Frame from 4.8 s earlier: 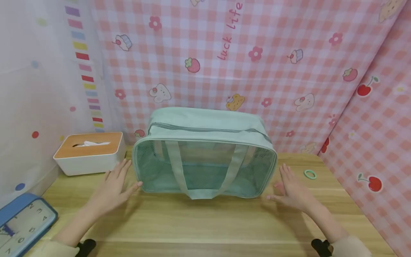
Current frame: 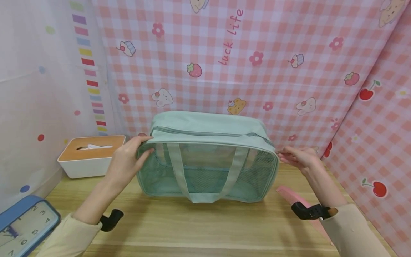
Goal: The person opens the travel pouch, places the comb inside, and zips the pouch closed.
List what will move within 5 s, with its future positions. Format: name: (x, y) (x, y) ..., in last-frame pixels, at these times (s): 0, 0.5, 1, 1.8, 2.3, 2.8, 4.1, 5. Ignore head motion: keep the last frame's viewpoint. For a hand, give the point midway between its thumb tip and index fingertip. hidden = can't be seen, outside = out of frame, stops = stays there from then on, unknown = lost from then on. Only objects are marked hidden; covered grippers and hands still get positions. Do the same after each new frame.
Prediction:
right hand: (278, 149) (280, 142) (279, 140) (279, 137) (273, 133) (262, 129) (240, 128) (219, 126)

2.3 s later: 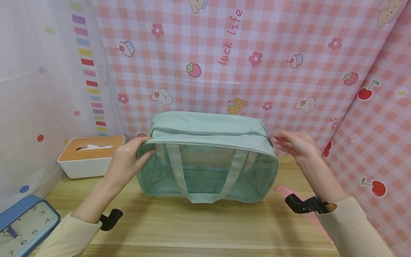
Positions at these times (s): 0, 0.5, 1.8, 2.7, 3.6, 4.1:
right hand: (273, 133) (261, 128) (239, 128) (219, 126) (197, 128) (186, 128)

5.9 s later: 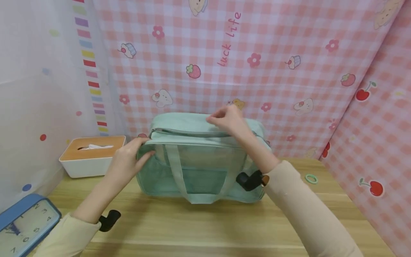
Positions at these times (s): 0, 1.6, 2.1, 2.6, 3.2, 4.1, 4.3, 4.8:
pink plastic comb: hidden (309, 211) hidden hidden (258, 129) (210, 142) (211, 143) (193, 172)
left hand: (155, 147) (190, 132) stops

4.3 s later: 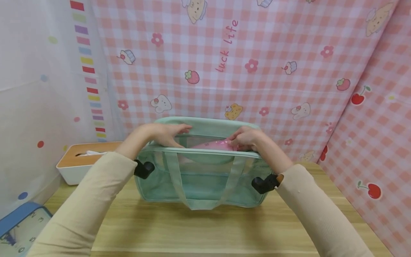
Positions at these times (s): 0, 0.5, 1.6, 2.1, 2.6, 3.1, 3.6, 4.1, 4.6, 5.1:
pink plastic comb: (212, 148) (195, 178) stops
left hand: (189, 136) (189, 136) (160, 150) (157, 152) (156, 153) stops
right hand: (225, 143) (223, 142) (190, 132) (165, 130) (147, 138) (155, 135) (163, 136) (169, 131) (163, 120) (169, 131)

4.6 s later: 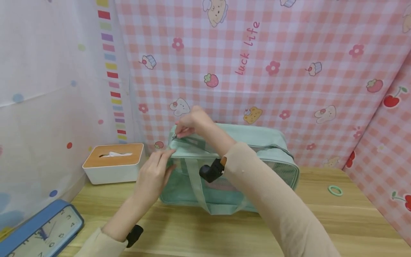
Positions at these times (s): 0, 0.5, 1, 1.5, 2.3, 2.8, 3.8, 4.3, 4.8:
right hand: (183, 123) (188, 134) (182, 136) (190, 130) (198, 136) (201, 131) (211, 129) (217, 128) (225, 127)

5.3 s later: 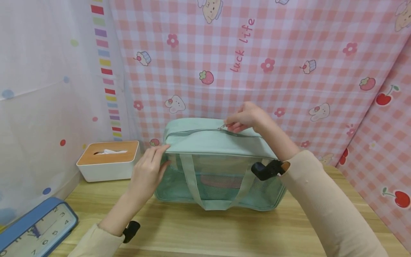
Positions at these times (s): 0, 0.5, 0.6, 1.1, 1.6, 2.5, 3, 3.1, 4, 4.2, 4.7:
right hand: (225, 124) (235, 123) (235, 123) (244, 123) (253, 124) (263, 124) (269, 127) (269, 127) (277, 137) (277, 138) (281, 139)

